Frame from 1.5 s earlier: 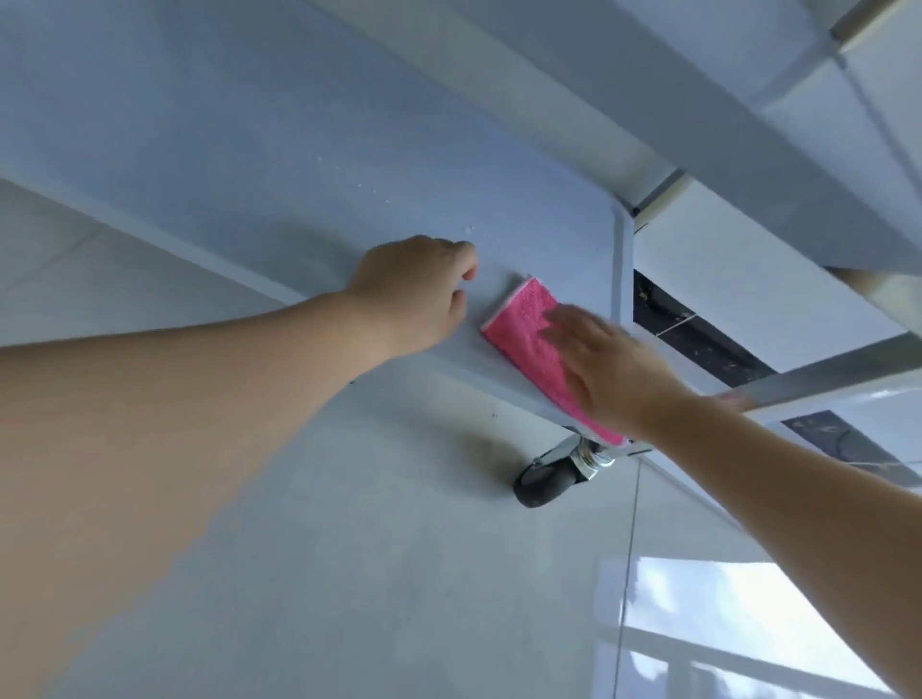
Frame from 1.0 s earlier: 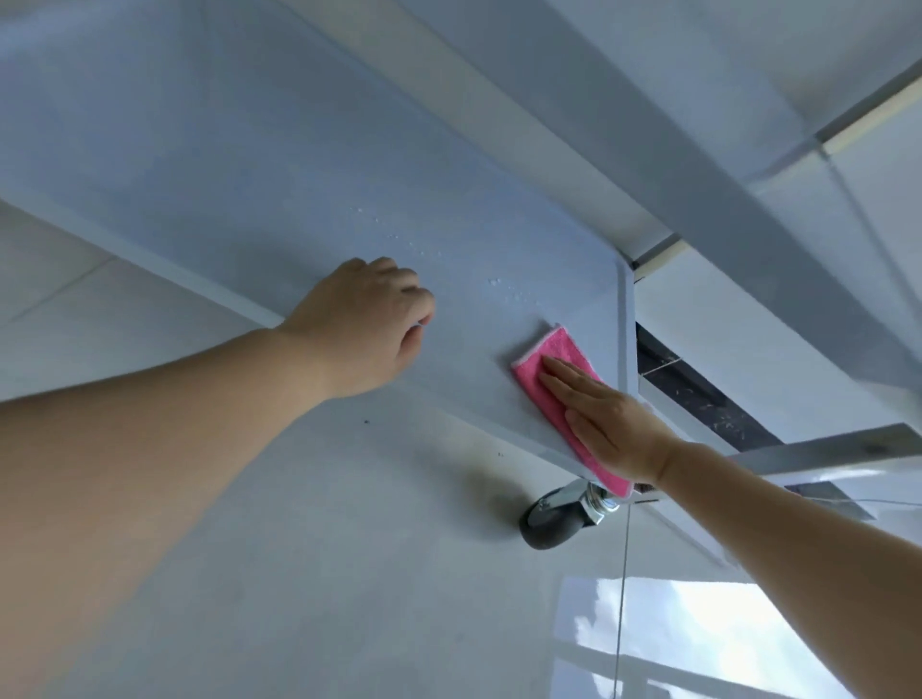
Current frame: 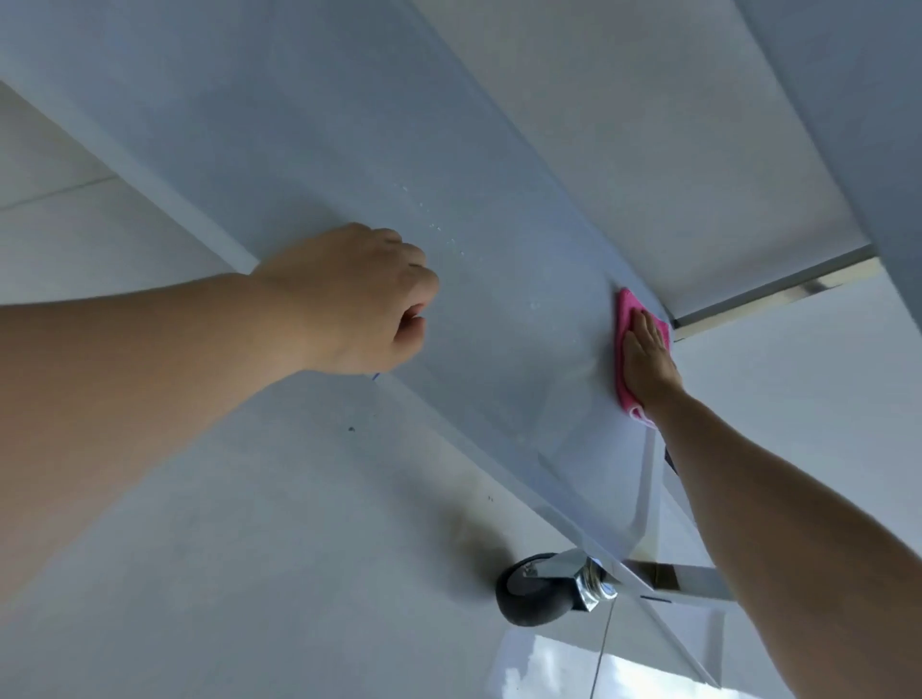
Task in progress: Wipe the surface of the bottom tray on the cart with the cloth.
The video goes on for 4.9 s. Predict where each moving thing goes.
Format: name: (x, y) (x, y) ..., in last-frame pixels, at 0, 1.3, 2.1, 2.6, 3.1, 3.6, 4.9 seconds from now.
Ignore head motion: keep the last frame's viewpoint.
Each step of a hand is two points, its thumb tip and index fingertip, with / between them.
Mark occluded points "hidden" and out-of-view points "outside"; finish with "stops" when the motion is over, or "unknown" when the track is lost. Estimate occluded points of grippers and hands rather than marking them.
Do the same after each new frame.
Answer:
pink cleaning cloth: (640, 352) (520, 419) (584, 291) (587, 262) (412, 309) (409, 308) (484, 188)
left hand: (419, 316)/(393, 317) (409, 299)/(384, 304) (256, 164)/(210, 172) (252, 161)/(216, 172) (259, 167)/(223, 174) (169, 67)/(100, 71) (161, 72)/(114, 85)
right hand: (630, 333)/(638, 310) (505, 414)/(498, 351) (567, 275)/(575, 247) (569, 240)/(579, 219) (392, 303)/(382, 237) (391, 302)/(375, 238) (463, 168)/(470, 135)

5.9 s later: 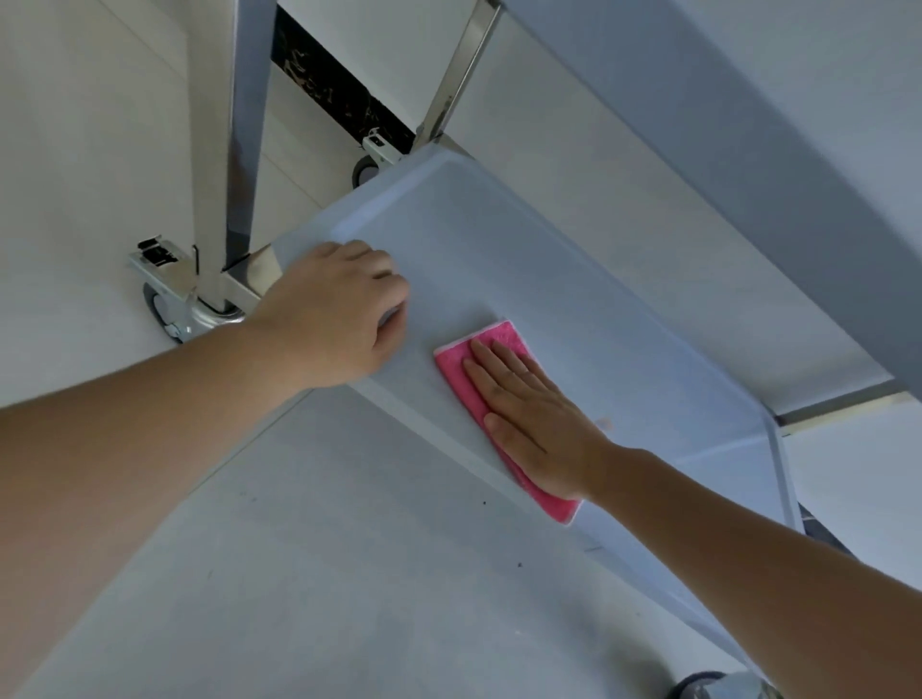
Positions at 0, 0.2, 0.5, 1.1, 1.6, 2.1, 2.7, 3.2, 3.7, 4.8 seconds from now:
pink cleaning cloth: (507, 415) (519, 372) (555, 294) (522, 272) (423, 356) (471, 277) (476, 199) (437, 192) (389, 256) (216, 256)
left hand: (400, 308)/(380, 312) (398, 313)/(394, 303) (370, 329)/(364, 313) (358, 359)/(376, 297) (361, 364)/(343, 302) (309, 344)/(333, 314) (308, 335)/(340, 321) (314, 346)/(338, 321) (255, 406)/(293, 381) outside/(42, 455)
right hand: (486, 410)/(470, 354) (503, 363)/(487, 315) (534, 276)/(533, 247) (496, 251)/(498, 221) (389, 341)/(385, 282) (447, 259)/(441, 219) (457, 165)/(461, 144) (411, 168)/(406, 142) (353, 245)/(346, 191) (328, 292)/(175, 219)

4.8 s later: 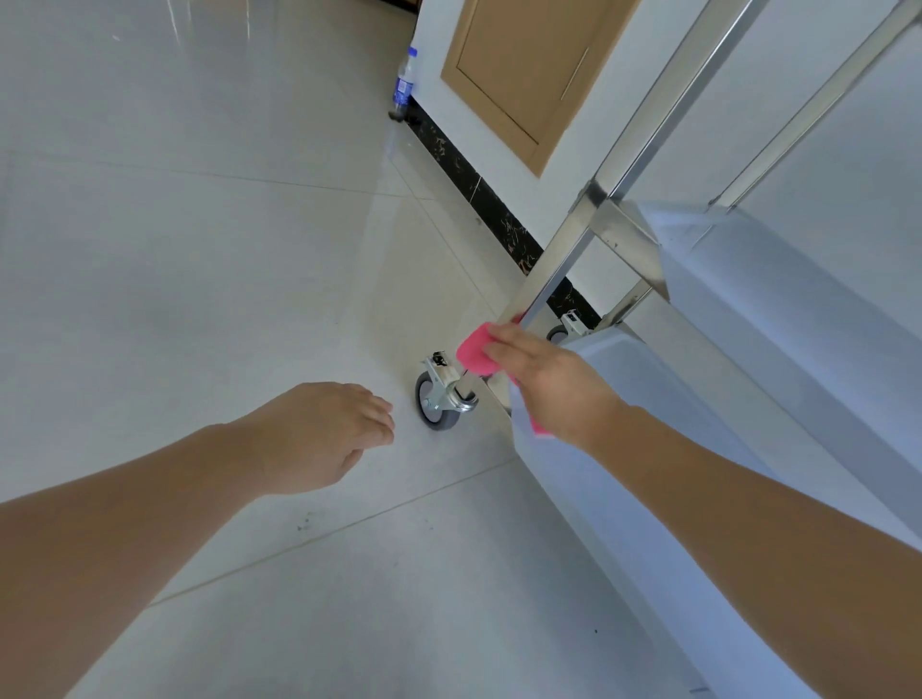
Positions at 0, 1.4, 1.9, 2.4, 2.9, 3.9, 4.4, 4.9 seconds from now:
pink cleaning cloth: (497, 368) (690, 644) outside outside outside outside outside (679, 669)
left hand: (370, 435)/(406, 433) (552, 659)/(526, 648) outside outside outside outside outside (617, 627)/(628, 614)
right hand: (542, 399)/(489, 348) (667, 691)/(632, 618) outside outside outside outside outside (712, 698)/(707, 629)

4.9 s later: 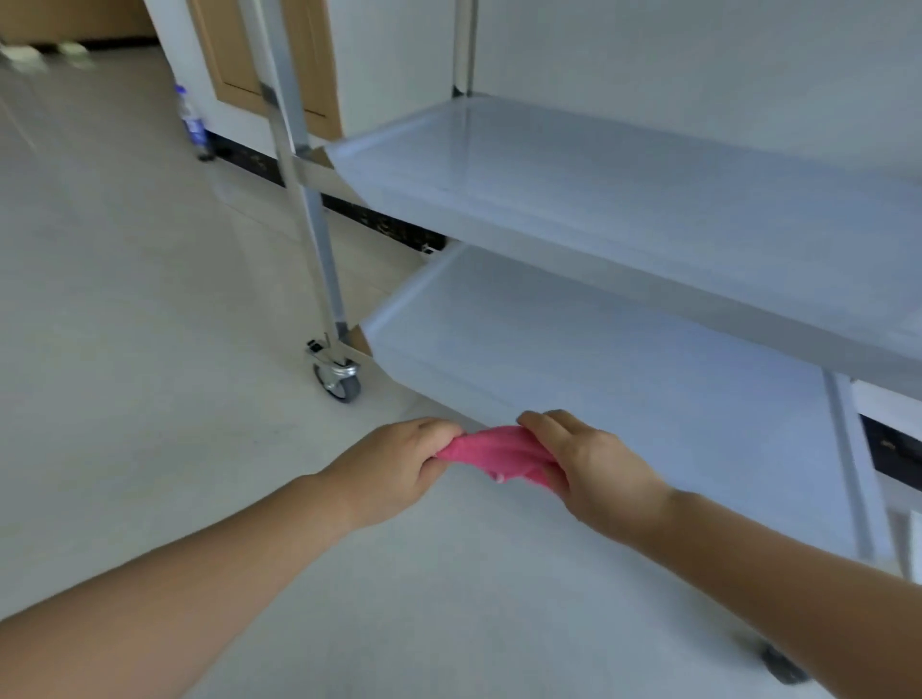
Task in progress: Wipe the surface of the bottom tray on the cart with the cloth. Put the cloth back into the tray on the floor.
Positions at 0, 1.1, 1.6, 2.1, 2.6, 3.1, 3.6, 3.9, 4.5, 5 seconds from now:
pink cleaning cloth: (503, 453) (331, 231) (336, 221) (349, 279) (333, 319) outside hidden hidden hidden hidden
left hand: (449, 451)/(459, 439) (342, 235)/(302, 191) (326, 197)/(302, 190) (342, 267)/(320, 256) (323, 315)/(313, 317) outside unknown
right hand: (529, 458)/(515, 418) (359, 251)/(360, 236) (414, 317)/(392, 291) (406, 350)/(389, 324) (399, 349)/(386, 329) outside unknown

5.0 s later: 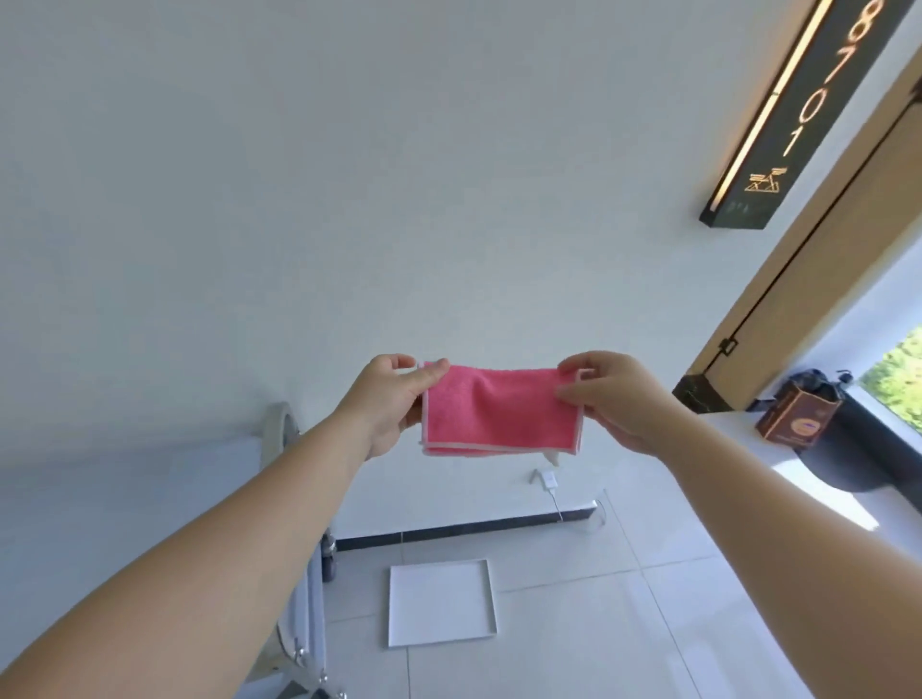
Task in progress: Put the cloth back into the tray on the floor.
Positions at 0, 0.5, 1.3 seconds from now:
pink cleaning cloth: (503, 409) (488, 471) (451, 592)
left hand: (446, 369)/(420, 361) (448, 481)/(448, 457) (424, 608)/(427, 578)
right hand: (559, 397)/(556, 378) (530, 464)/(513, 445) (477, 597)/(470, 573)

